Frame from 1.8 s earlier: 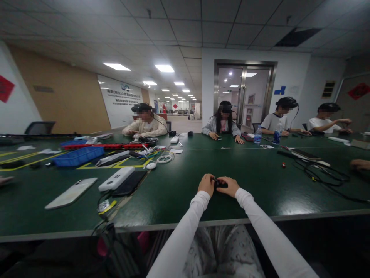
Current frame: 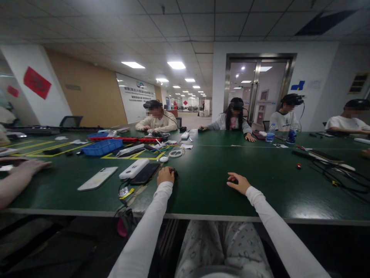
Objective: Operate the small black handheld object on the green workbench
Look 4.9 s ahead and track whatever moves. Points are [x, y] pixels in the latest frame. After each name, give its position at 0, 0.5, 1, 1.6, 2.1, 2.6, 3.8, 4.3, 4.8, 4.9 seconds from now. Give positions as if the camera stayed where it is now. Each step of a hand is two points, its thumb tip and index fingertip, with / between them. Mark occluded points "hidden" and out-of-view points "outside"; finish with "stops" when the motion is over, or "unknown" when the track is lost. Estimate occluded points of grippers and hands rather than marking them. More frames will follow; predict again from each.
small black handheld object: [173, 175] [174, 174] [174, 174] [177, 174] [219, 179] [226, 180] [202, 172] [172, 173] stops
left hand: [173, 171]/[172, 170] [174, 172]/[174, 170] [175, 171]/[176, 170] [178, 172]/[176, 171] [219, 178]/[220, 176] [225, 180]/[226, 178] [203, 172]/[203, 169] [170, 170]/[169, 169] [173, 172]/[172, 170] [173, 172]/[172, 171]

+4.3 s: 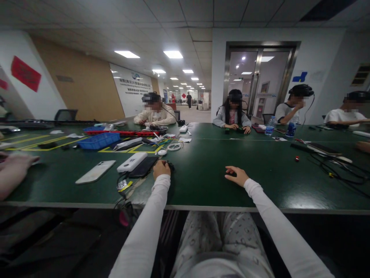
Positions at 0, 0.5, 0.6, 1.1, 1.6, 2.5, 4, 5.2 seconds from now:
small black handheld object: [169, 167] [170, 167] [170, 167] [171, 167] [180, 168] [225, 173] [167, 167] [184, 168]
left hand: [167, 164]/[166, 162] [170, 165]/[169, 164] [170, 166]/[169, 164] [171, 165]/[171, 164] [182, 166]/[181, 165] [220, 169]/[221, 167] [167, 164]/[165, 163] [185, 166]/[183, 165]

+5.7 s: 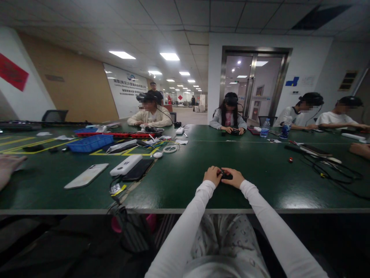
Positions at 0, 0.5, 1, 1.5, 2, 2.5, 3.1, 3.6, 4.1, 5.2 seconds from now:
small black handheld object: [223, 175] [222, 175] [221, 174] [174, 169] [158, 171] [159, 171] [161, 171] [161, 171] [181, 170] [220, 177]
left hand: [220, 175]/[220, 172] [209, 164]/[207, 162] [218, 173]/[219, 169] [174, 166]/[173, 164] [158, 168]/[156, 167] [159, 169]/[156, 168] [162, 169]/[161, 168] [162, 169]/[163, 168] [182, 170]/[182, 169] [206, 165]/[205, 162]

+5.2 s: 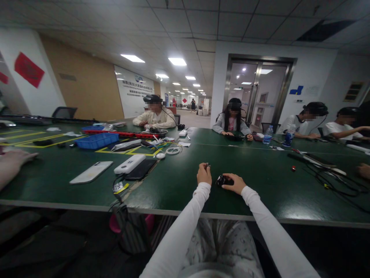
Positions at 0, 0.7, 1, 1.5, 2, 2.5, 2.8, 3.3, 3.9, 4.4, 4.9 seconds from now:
small black handheld object: [222, 181] [196, 171] [168, 169] [166, 171] [168, 170] [168, 171] [169, 171] [187, 172] [223, 179] [224, 179] [186, 171]
left hand: [209, 168]/[208, 165] [196, 170]/[196, 167] [168, 167]/[167, 165] [166, 168]/[165, 167] [168, 169]/[167, 168] [169, 169]/[169, 168] [170, 169]/[170, 168] [188, 172]/[188, 170] [221, 178]/[222, 176] [221, 176]/[222, 173] [186, 169]/[187, 167]

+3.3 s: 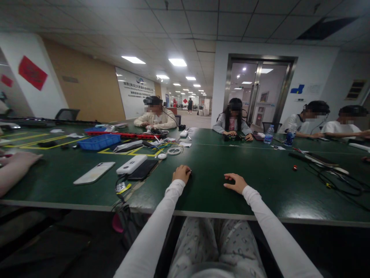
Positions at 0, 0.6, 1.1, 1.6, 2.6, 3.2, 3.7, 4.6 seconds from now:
small black handheld object: [188, 172] [224, 179] [225, 178] [187, 171] [168, 171] [172, 172] [216, 178] [226, 179]
left hand: [189, 172]/[190, 170] [222, 178]/[223, 175] [222, 176]/[223, 173] [188, 169]/[188, 167] [169, 168]/[167, 167] [174, 170]/[174, 169] [216, 177]/[216, 175] [221, 176]/[223, 173]

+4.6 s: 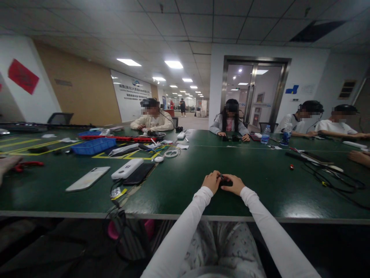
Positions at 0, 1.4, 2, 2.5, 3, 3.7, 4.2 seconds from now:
small black handheld object: [223, 181] [165, 173] [165, 173] [166, 173] [174, 174] [222, 179] [223, 178]
left hand: [219, 178]/[220, 175] [165, 171]/[165, 169] [166, 172]/[167, 170] [166, 172]/[167, 170] [175, 173]/[177, 171] [219, 178]/[220, 175] [220, 178]/[222, 176]

